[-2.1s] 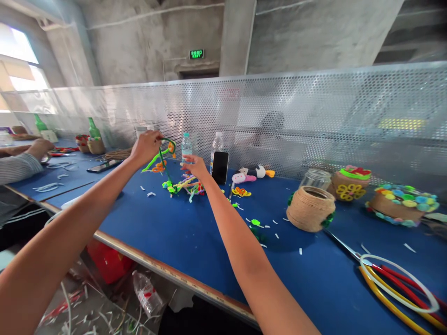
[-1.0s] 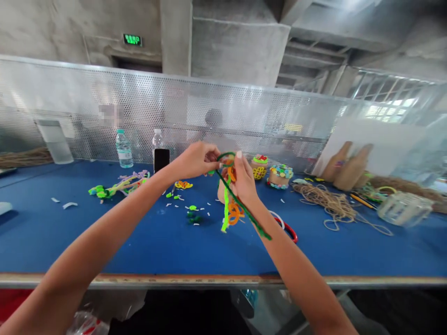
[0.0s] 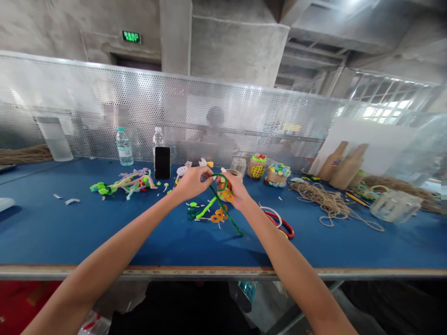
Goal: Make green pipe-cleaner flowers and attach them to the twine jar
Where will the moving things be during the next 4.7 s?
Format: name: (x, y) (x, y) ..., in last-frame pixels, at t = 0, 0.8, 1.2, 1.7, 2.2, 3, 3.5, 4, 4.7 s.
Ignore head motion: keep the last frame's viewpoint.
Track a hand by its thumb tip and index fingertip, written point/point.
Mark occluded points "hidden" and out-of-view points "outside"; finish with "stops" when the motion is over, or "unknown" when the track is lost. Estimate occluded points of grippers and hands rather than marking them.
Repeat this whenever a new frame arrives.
dark green pipe cleaner: (222, 204) (221, 201) (222, 189) (205, 179) (145, 153) (170, 166) (186, 167) (187, 158) (181, 166)
lime and orange pipe-cleaner bunch: (217, 204) (219, 199) (220, 196) (221, 185) (182, 160) (169, 182) (186, 180) (163, 178) (134, 176)
left hand: (216, 177)/(212, 178) (218, 176)/(211, 178) (210, 172)/(206, 175) (191, 157)/(190, 164) (119, 124)/(122, 136) (166, 153)/(169, 154) (192, 173)/(191, 172) unknown

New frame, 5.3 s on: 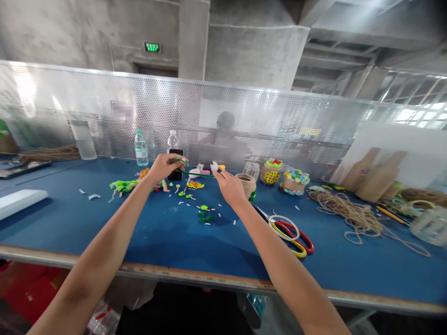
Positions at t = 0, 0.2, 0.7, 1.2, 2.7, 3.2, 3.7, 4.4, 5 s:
dark green pipe cleaner: (192, 173) (186, 172) (174, 176) (172, 175) (178, 180) (174, 181) (195, 184) (201, 174) (190, 198)
lime and orange pipe-cleaner bunch: (143, 175) (143, 175) (143, 175) (143, 175) (144, 179) (132, 176) stops
left hand: (182, 157)/(183, 160) (173, 155)/(174, 155) (170, 160)/(170, 158) (157, 167)/(161, 167) (151, 166)/(151, 165) (162, 176)/(158, 171) (195, 172)/(197, 164) (192, 170)/(193, 168) (202, 181)/(203, 176)
right hand: (214, 182)/(213, 175) (207, 186)/(205, 178) (195, 196)/(193, 190) (199, 191)/(196, 185) (197, 193)/(196, 186) (193, 192)/(195, 189) (200, 180)/(199, 185) (203, 179)/(202, 177) (204, 178)/(203, 177)

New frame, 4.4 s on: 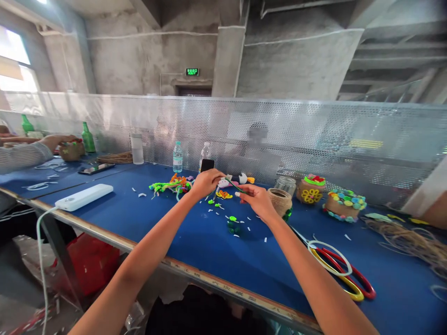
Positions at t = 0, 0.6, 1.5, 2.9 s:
dark green pipe cleaner: (234, 185) (222, 207) (214, 212) (207, 171)
left hand: (226, 180)/(227, 178) (235, 192)/(236, 187) (234, 197)/(234, 191) (203, 166)/(201, 163)
right hand: (236, 189)/(235, 188) (237, 189)/(236, 188) (234, 191)/(234, 191) (208, 168)/(209, 167)

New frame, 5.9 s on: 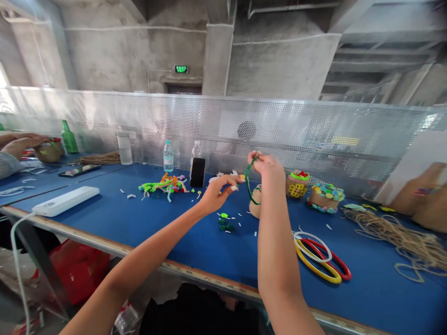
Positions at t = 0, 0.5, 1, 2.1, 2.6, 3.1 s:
dark green pipe cleaner: hidden hidden (325, 182) (306, 179) (302, 180) (310, 196)
left hand: (239, 187)/(240, 189) (231, 232)/(232, 246) (269, 198)/(272, 181) (303, 171)/(310, 178) (306, 182)/(303, 188) (310, 198)/(303, 199)

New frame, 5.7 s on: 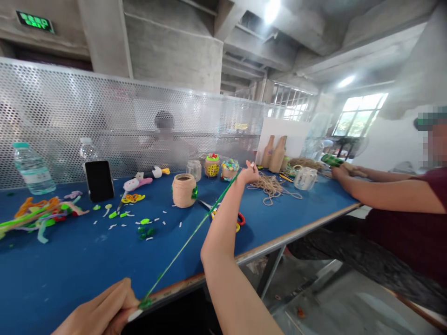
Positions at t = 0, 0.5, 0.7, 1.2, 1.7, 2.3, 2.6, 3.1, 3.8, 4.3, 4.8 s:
thin green fuzzy strand: hidden hidden hidden (141, 133) (113, 135) (114, 143) (125, 136) (133, 139) (120, 136) (118, 139) (110, 132)

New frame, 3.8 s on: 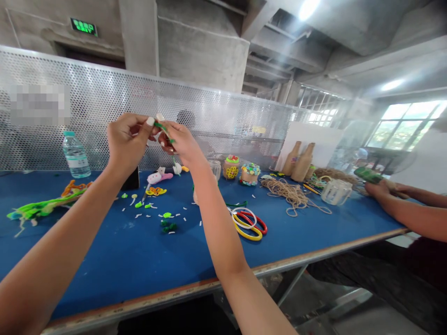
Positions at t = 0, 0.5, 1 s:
thin green fuzzy strand: (163, 130) (159, 133) (153, 126)
right hand: (156, 118)/(157, 134) (155, 122)/(158, 140) (161, 130)/(157, 126)

